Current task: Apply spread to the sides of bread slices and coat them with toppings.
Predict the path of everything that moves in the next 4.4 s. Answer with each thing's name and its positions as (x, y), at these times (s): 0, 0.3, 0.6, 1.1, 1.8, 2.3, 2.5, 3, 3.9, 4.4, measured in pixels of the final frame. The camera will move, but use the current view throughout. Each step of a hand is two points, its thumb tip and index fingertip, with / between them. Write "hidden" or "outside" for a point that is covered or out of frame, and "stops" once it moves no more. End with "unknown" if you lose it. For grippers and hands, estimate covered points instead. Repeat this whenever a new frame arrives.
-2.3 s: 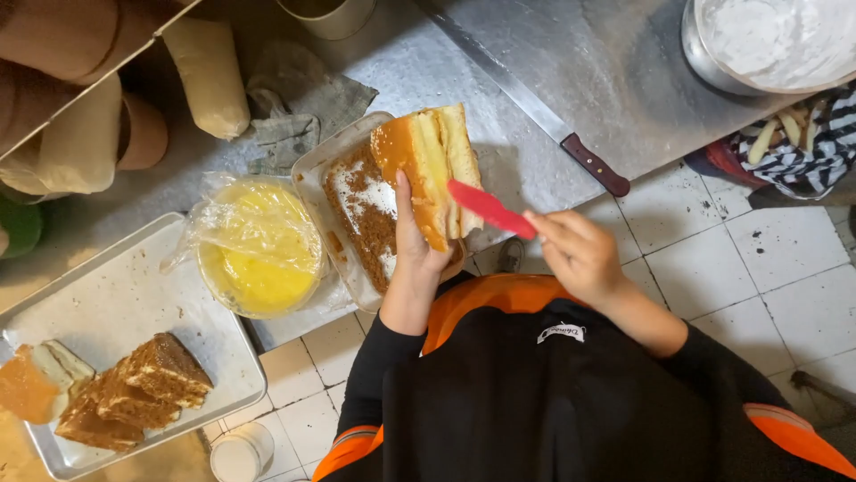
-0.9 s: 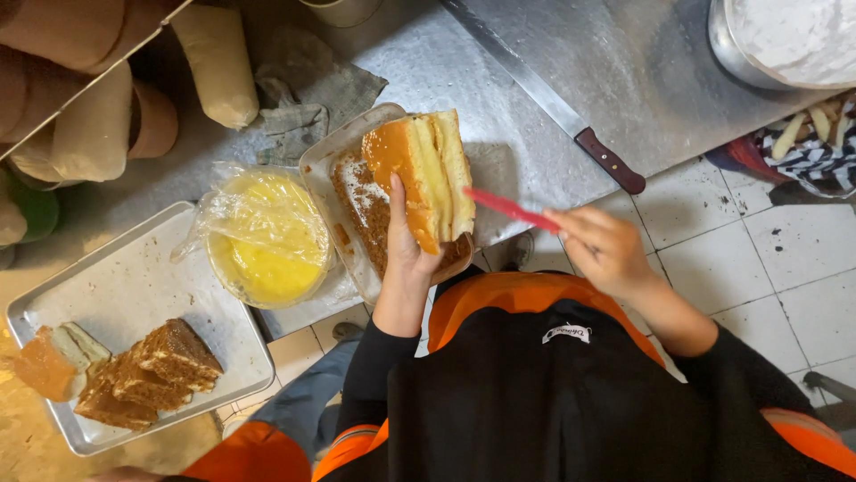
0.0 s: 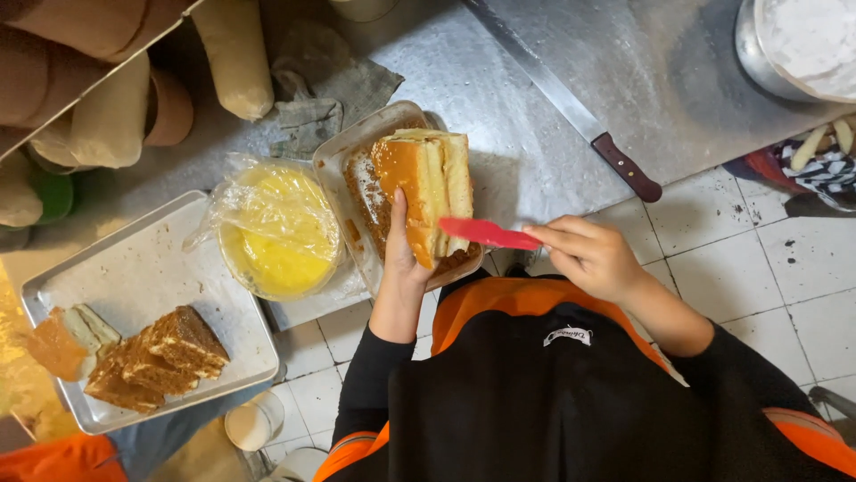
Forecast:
layered bread slice: (424, 191) (427, 198) (402, 210) (267, 263) (184, 365) (211, 347) (217, 320) (246, 271) (285, 257) (397, 197)
red spatula: (498, 236) (492, 205) (470, 224) (353, 315) (295, 262) (307, 268) stops
clear plastic tub of brown crumbs: (380, 201) (380, 201) (380, 201) (380, 201) (380, 201) (380, 201) (398, 191) (478, 149) (440, 151) (393, 190)
left hand: (395, 181)/(435, 175) (396, 188)/(434, 184) (368, 200)/(409, 191) (234, 256)/(279, 236) (160, 365)/(184, 343) (204, 361)/(221, 331) (201, 331)/(216, 310) (222, 285)/(244, 259) (286, 266)/(289, 249) (439, 204)/(372, 204)
right hand: (549, 239)/(527, 227) (539, 224)/(523, 208) (526, 237)/(503, 220) (393, 311)/(371, 305) (320, 274)/(293, 247) (478, 177)/(516, 137) (491, 173)/(492, 162) (574, 148)/(570, 133) (512, 160)/(518, 167) (480, 181)/(487, 144)

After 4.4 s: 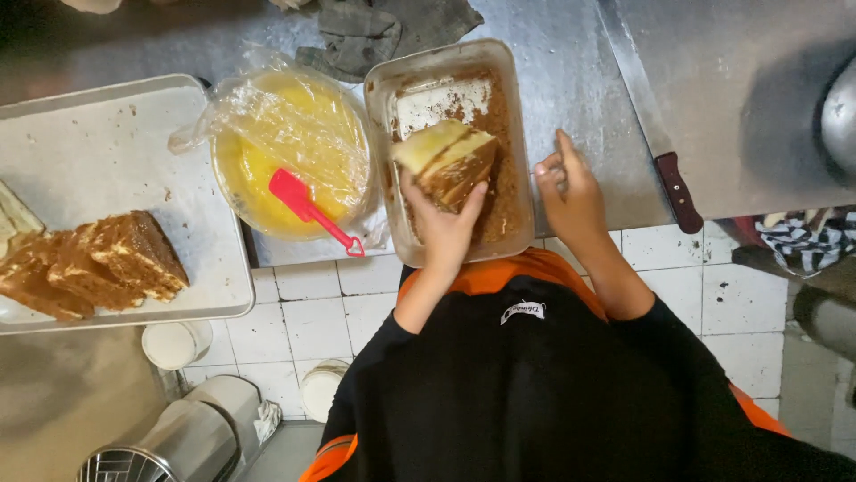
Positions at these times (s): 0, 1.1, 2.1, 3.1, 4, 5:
layered bread slice: (447, 162) (469, 186) (470, 212) (478, 202) (447, 199) (479, 155)
left hand: (492, 183)/(414, 161) (445, 170)/(452, 162) (441, 198)/(435, 176) (457, 187)/(455, 173) (402, 207)/(424, 193) (435, 144)/(452, 141)
right hand: (539, 171)/(558, 133) (491, 205)/(489, 165) (514, 230)/(511, 180) (489, 217)/(497, 174) (484, 223)/(466, 192) (511, 160)/(500, 148)

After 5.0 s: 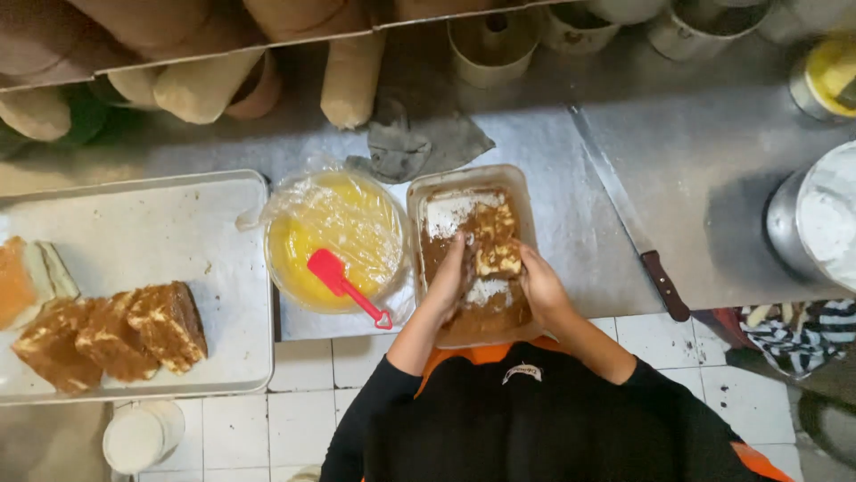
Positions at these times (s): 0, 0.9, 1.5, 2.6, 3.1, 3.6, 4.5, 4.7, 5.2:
layered bread slice: (494, 241) (482, 269) (477, 263) (479, 270) (463, 258) (467, 255) (469, 263) stops
left hand: (460, 228)/(469, 229) (446, 274)/(442, 262) (424, 262)/(418, 247) (441, 259)/(436, 246) (420, 257)/(436, 256) (425, 261)/(434, 240) (413, 255)/(424, 235) (429, 255)/(431, 227) (429, 251)/(419, 217)
right hand: (521, 246)/(509, 237) (528, 258)/(507, 253) (527, 241)/(517, 226) (474, 287)/(500, 238) (453, 294)/(491, 248) (462, 284)/(493, 246) (455, 292)/(501, 247) stops

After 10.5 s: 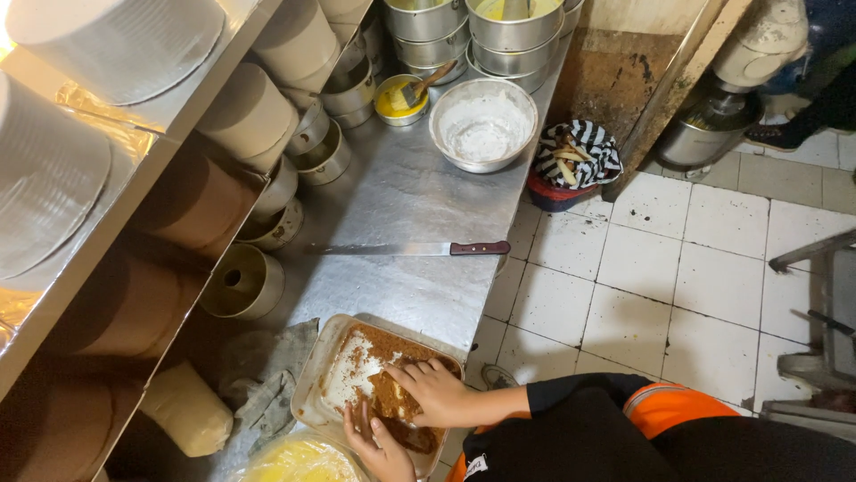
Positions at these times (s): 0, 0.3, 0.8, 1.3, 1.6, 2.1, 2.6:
left hand: (372, 421)/(346, 408) (373, 420)/(347, 408) (372, 419)/(348, 407) (373, 421)/(351, 407) (375, 421)/(348, 408) outside (325, 354)/(277, 337)

